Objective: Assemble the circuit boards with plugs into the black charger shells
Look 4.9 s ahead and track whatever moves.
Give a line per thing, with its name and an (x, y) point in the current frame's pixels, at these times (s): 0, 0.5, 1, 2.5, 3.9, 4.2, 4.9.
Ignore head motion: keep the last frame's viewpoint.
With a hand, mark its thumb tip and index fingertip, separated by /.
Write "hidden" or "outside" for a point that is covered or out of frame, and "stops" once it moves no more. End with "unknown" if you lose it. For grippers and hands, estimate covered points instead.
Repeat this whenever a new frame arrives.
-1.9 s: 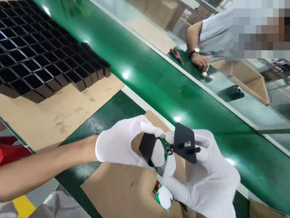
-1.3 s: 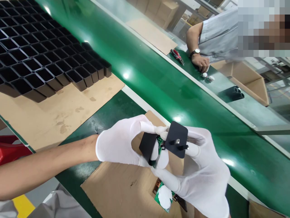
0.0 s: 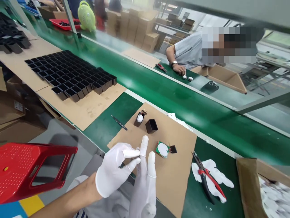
black charger shell: (139, 121) (139, 121) (139, 121) (139, 121) (125, 170) (126, 195) (142, 211)
circuit board with plug: (141, 116) (141, 116) (141, 116) (141, 116) (140, 169) (144, 195) hidden
left hand: (136, 157)/(138, 156) (141, 185)/(138, 191) (145, 174)/(148, 174) (124, 124)/(127, 125) (126, 182)/(136, 163) (125, 211)/(134, 189) outside/(153, 195)
right hand: (154, 196)/(151, 148) (155, 187)/(150, 157) (156, 172)/(150, 167) unknown

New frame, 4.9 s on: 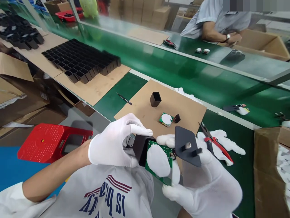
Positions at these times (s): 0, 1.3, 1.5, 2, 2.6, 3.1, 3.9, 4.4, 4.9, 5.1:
black charger shell: (142, 150) (127, 135) (127, 134) (130, 134) (128, 130) (142, 119) (173, 112) (173, 113) (151, 113) (140, 120)
circuit board with plug: hidden (140, 136) (140, 136) (136, 131) (136, 128) (153, 114) (168, 98) (167, 97) (162, 103) (153, 108)
left hand: (137, 157)/(151, 135) (126, 142)/(134, 122) (127, 141)/(134, 121) (132, 146)/(134, 122) (131, 136)/(133, 116) (140, 123)/(145, 104) (137, 113)/(139, 107) (137, 112)/(139, 107) (147, 110)/(148, 105) (141, 117)/(149, 112)

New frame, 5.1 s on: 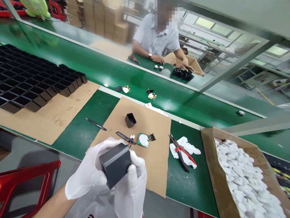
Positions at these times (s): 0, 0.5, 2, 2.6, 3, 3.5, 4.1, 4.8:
black charger shell: (116, 165) (113, 167) (71, 138) (81, 144) (82, 144) (84, 146) (86, 147) (94, 146)
circuit board with plug: (128, 140) (118, 142) (64, 126) (70, 131) (72, 131) (76, 133) (79, 135) (89, 133)
black tweezers: (96, 124) (96, 124) (93, 141) (96, 149) (99, 150) (100, 152) (103, 154) (111, 157)
left hand: (116, 178)/(125, 149) (114, 182)/(119, 153) (76, 141)/(69, 136) (89, 149)/(77, 140) (91, 147)/(78, 139) (91, 149)/(78, 139) (90, 149)/(80, 140) (95, 147)/(89, 139)
right hand: (128, 162)/(123, 158) (131, 161)/(135, 149) (90, 140)/(93, 137) (95, 144)/(98, 141) (97, 144)/(102, 141) (98, 148)/(94, 144) (101, 149)/(95, 143) (107, 149)/(101, 143)

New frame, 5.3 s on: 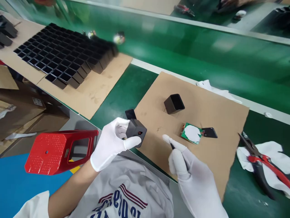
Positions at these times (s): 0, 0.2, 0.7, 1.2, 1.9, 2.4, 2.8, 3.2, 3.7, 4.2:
black charger shell: (136, 133) (140, 136) (141, 137) (137, 137) (135, 137) (145, 128) (150, 133) (145, 131) (142, 132) (142, 132)
circuit board with plug: (130, 114) (134, 117) (135, 118) (130, 119) (127, 121) (153, 124) (153, 128) (151, 124) (149, 127) (146, 127)
black tweezers: (178, 153) (175, 153) (169, 163) (163, 159) (156, 156) (176, 149) (183, 162) stops
left hand: (140, 138)/(132, 126) (145, 142)/(137, 129) (145, 146)/(138, 130) (144, 147)/(133, 128) (138, 142)/(129, 130) (142, 132)/(144, 122) (140, 143)/(137, 129) (120, 108)/(120, 106) (119, 108)/(120, 106) (120, 110)/(120, 108)
right hand: (172, 147)/(163, 138) (169, 146)/(161, 139) (158, 152)/(152, 147) (156, 146)/(152, 140) (149, 144)/(142, 140) (177, 145)/(177, 138) (147, 139)/(156, 126) (152, 138)/(152, 129) (147, 139)/(147, 131) (147, 137)/(148, 128)

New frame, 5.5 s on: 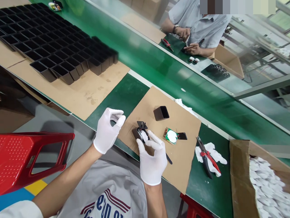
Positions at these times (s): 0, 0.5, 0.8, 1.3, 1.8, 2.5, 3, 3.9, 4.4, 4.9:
black charger shell: (138, 134) (137, 134) (137, 134) (137, 136) (164, 139) (155, 138) (162, 137) (137, 134) (145, 136) (159, 134)
circuit board with plug: (143, 131) (142, 130) (141, 129) (143, 128) (157, 124) (167, 129) (175, 129) (141, 131) (150, 124) (163, 120)
right hand: (140, 139)/(145, 142) (141, 139)/(145, 134) (139, 138)/(140, 130) (143, 138)/(146, 132) (159, 142)/(160, 132) (159, 142)/(159, 134) (160, 143)/(168, 136) (141, 139)/(145, 133) (148, 139)/(150, 134) (162, 139)/(159, 137)

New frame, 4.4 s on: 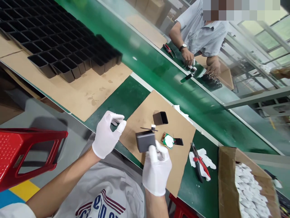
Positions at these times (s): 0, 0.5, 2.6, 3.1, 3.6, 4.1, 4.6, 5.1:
black charger shell: (145, 141) (160, 141) hidden (207, 78) (203, 88) stops
circuit board with plug: (151, 130) (165, 127) hidden (210, 65) (205, 82) stops
black charger shell: (160, 118) (160, 118) (160, 118) (160, 118) (160, 118) (159, 121) (155, 123) (152, 110)
circuit board with plug: (169, 141) (169, 141) (169, 141) (169, 141) (169, 141) (169, 141) (164, 133) (165, 126)
left hand: (123, 121)/(123, 118) (123, 121)/(123, 118) (130, 120)/(130, 122) (130, 123)/(128, 123) (156, 126)/(155, 114) (161, 127)/(164, 116) (159, 129)/(161, 121) (156, 116)/(158, 106)
right hand: (148, 144)/(150, 139) (163, 145)/(159, 143) unknown

